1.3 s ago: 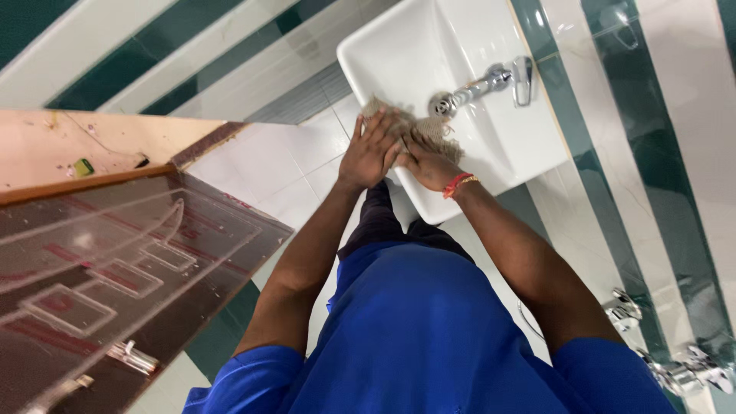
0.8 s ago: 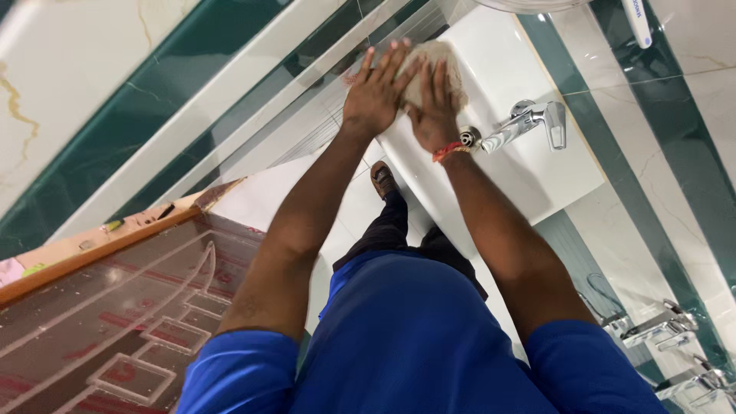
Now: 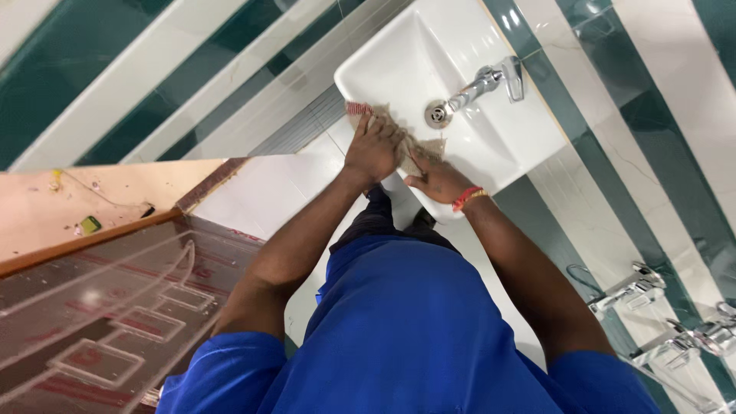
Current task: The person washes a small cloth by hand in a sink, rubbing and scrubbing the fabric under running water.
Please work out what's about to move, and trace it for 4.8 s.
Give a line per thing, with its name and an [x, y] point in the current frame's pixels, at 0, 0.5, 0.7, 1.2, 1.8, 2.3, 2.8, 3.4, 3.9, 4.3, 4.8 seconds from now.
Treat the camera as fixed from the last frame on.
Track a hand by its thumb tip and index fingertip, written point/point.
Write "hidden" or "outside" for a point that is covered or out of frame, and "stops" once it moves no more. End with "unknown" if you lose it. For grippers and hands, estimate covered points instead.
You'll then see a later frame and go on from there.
beige cloth with red stripe: [399, 136] [407, 143] [403, 135] [396, 108] [465, 207] [461, 156] [459, 154] [499, 213] [519, 196] [522, 153] [490, 179]
left hand: [400, 151]/[400, 132] [392, 170]/[402, 144] [391, 160]/[399, 131] [378, 149]/[395, 119] [467, 238]/[468, 220] [457, 177]/[455, 163] [452, 179]/[459, 163] [491, 244]/[505, 219] [505, 220]/[514, 191] [492, 186]/[484, 148] [492, 224]/[487, 185]
right hand: [406, 177]/[413, 146] [402, 190]/[410, 154] [389, 166]/[405, 137] [392, 133]/[397, 119] [468, 237]/[475, 225] [466, 189]/[469, 171] [463, 189]/[468, 173] [505, 250]/[522, 230] [525, 208]/[556, 186] [501, 166]/[524, 138] [507, 194]/[520, 168]

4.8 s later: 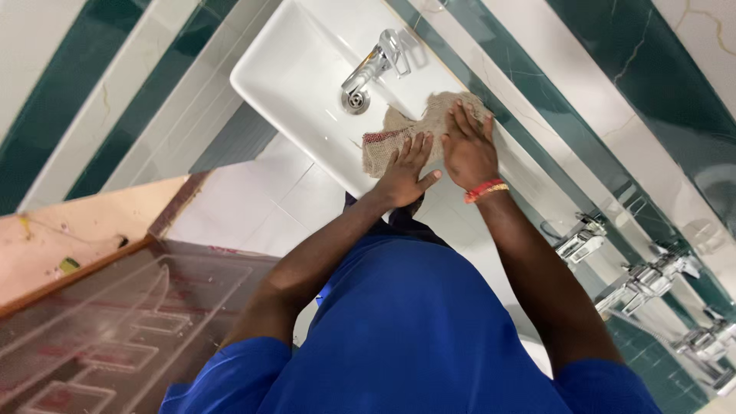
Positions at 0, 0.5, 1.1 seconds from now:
beige cloth with red stripe: [425, 129] [388, 99] [387, 106]
left hand: [437, 172]/[426, 136] [400, 125]/[376, 99] [411, 148]/[389, 113]
right hand: [442, 139]/[450, 112] [394, 103]/[401, 70] [404, 117]/[413, 81]

